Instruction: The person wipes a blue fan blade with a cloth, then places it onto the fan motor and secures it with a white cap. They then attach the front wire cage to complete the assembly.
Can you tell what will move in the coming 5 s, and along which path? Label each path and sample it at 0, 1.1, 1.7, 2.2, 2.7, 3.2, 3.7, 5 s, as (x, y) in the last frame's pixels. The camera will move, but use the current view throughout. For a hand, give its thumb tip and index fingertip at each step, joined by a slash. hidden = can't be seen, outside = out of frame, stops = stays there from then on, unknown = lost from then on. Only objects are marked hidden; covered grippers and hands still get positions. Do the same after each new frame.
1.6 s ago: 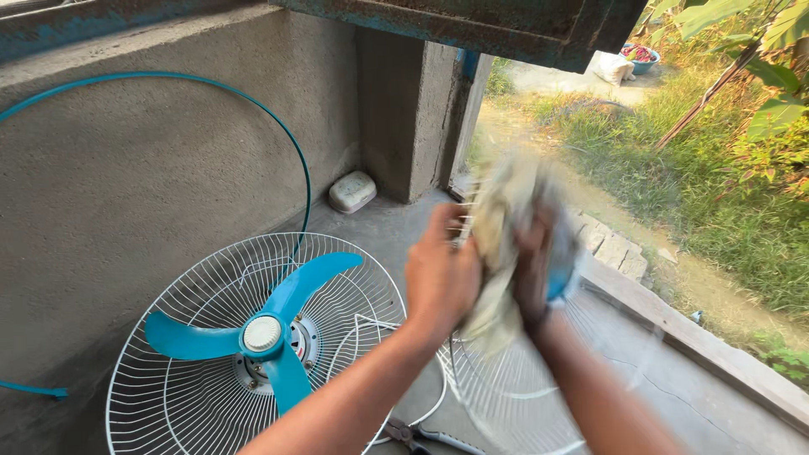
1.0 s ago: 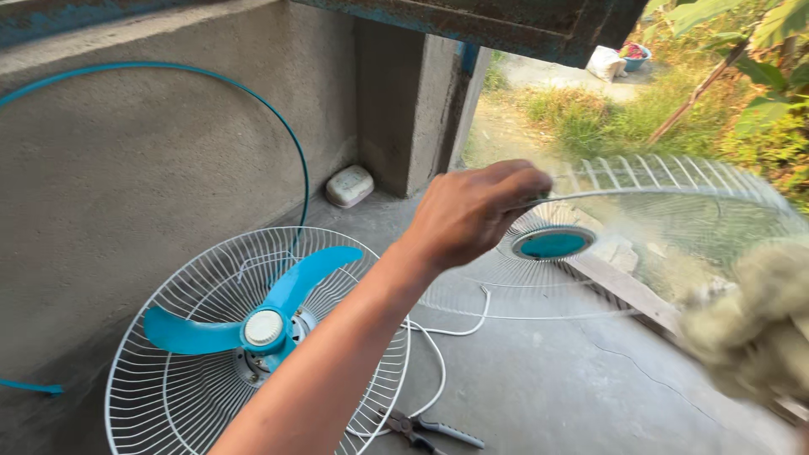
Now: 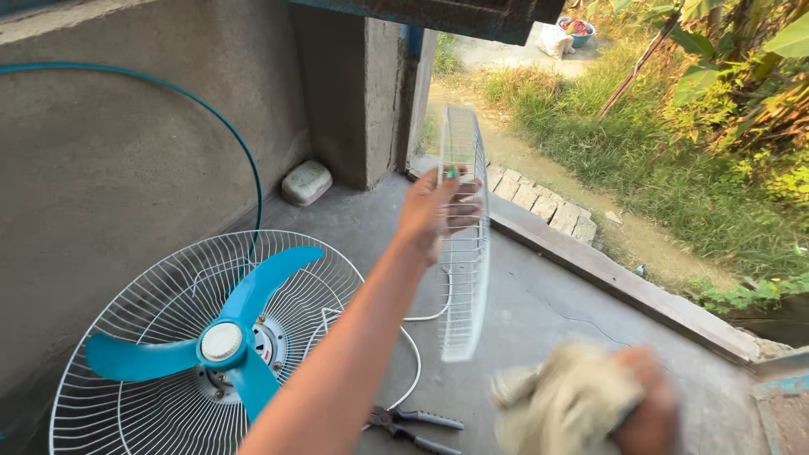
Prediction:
white front wire cage with blue badge: (464, 234) (513, 247) (435, 228) (317, 224) (230, 297) (233, 321) (230, 307) (263, 311)
pale olive cloth: (562, 402) (584, 229) (469, 361) stops
left hand: (456, 176)/(463, 171) (469, 188)/(489, 191) (267, 127)/(318, 127) (57, 214)/(106, 226) (14, 353)/(40, 364) (8, 402)/(30, 401) (22, 314)/(44, 322) (120, 269)/(126, 282)
right hand: (600, 378)/(592, 361) (591, 220)/(596, 215) (534, 306)/(534, 308) (476, 206)/(461, 216) (369, 231)/(368, 239) (365, 244)/(364, 248) (370, 242)/(369, 269) (400, 342)/(409, 355)

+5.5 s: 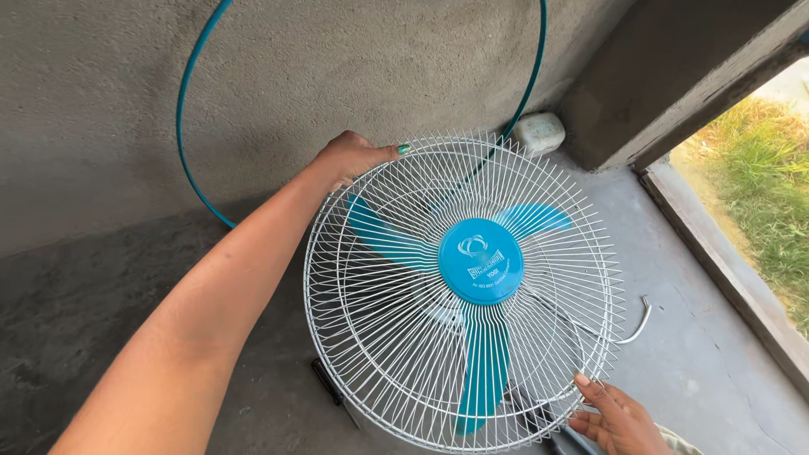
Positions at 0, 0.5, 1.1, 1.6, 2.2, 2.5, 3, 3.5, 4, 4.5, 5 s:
white front wire cage with blue badge: (479, 267) (476, 266) (474, 269) (498, 277) (485, 278) (483, 281) (499, 278) (523, 242) (461, 254) (465, 268) (464, 275)
fan body with blue blades and rear cage: (463, 307) (463, 307) (463, 307) (463, 310) (438, 317) (437, 322) (449, 331) stops
left hand: (402, 154)/(382, 170) (402, 162)/(373, 179) (404, 164)/(378, 182) (369, 195)/(350, 220) (342, 353)/(315, 356) (345, 363)/(323, 366) (344, 332)/(336, 335) (354, 250)/(354, 277) (311, 227)/(314, 247) (323, 240)/(316, 250) (324, 261)/(320, 278)
right hand: (587, 376)/(577, 389) (583, 376)/(573, 390) (583, 386)/(583, 403) (632, 346)/(620, 344) (579, 218)/(558, 214) (576, 218)/(550, 207) (602, 226)/(588, 223) (660, 217)/(644, 222) (609, 273)/(605, 267) (600, 289)/(613, 275) (595, 294)/(607, 265)

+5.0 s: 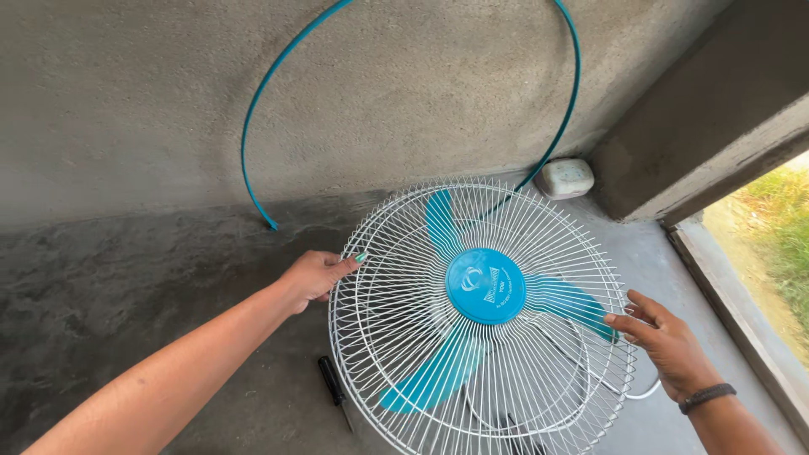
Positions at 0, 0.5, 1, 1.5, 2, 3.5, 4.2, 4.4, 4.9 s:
left hand: (358, 258)/(352, 274) (365, 248)/(356, 263) (361, 252)/(365, 265) (364, 246)/(366, 261) (363, 251)/(360, 265) (365, 253)/(357, 267) (366, 252)/(357, 264) (366, 252)/(357, 263) (371, 260)/(360, 272)
right hand: (611, 321)/(627, 298) (607, 308)/(612, 281) (627, 301)/(615, 295) (641, 288)/(611, 286) (604, 299)/(617, 286) (617, 302)/(633, 291) (607, 302)/(628, 292) (613, 301)/(631, 290) (606, 307)/(636, 293)

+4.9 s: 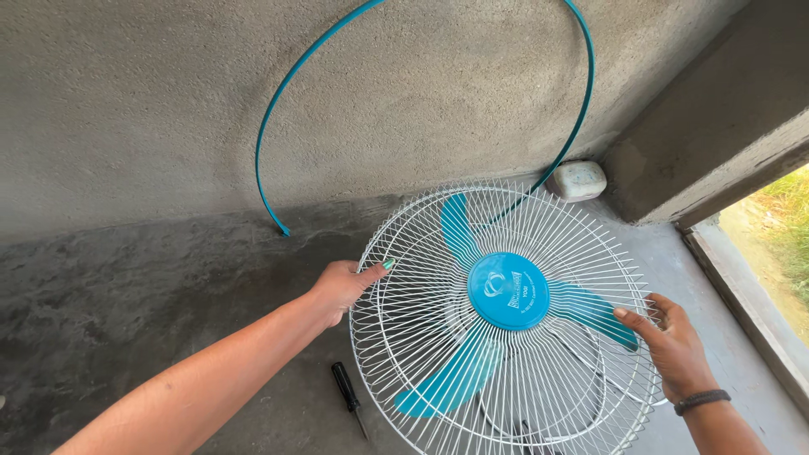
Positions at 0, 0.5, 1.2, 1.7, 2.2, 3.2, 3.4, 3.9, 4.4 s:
blue plastic rim ring: (367, 6) (367, 6) (367, 6) (367, 6) (367, 6) (367, 6) outside (670, 25) outside
left hand: (384, 265)/(372, 277) (380, 264)/(361, 274) (375, 265)/(365, 278) (385, 262)/(382, 277) (396, 266)/(371, 276) (289, 121)/(258, 95) (302, 120)/(285, 103) outside outside
right hand: (622, 313)/(652, 298) (636, 308)/(670, 301) (627, 301)/(653, 299) (638, 292)/(626, 285) (634, 297)/(642, 290) (566, 192)/(596, 147) (499, 125)/(502, 65) (732, 300)/(750, 301) outside

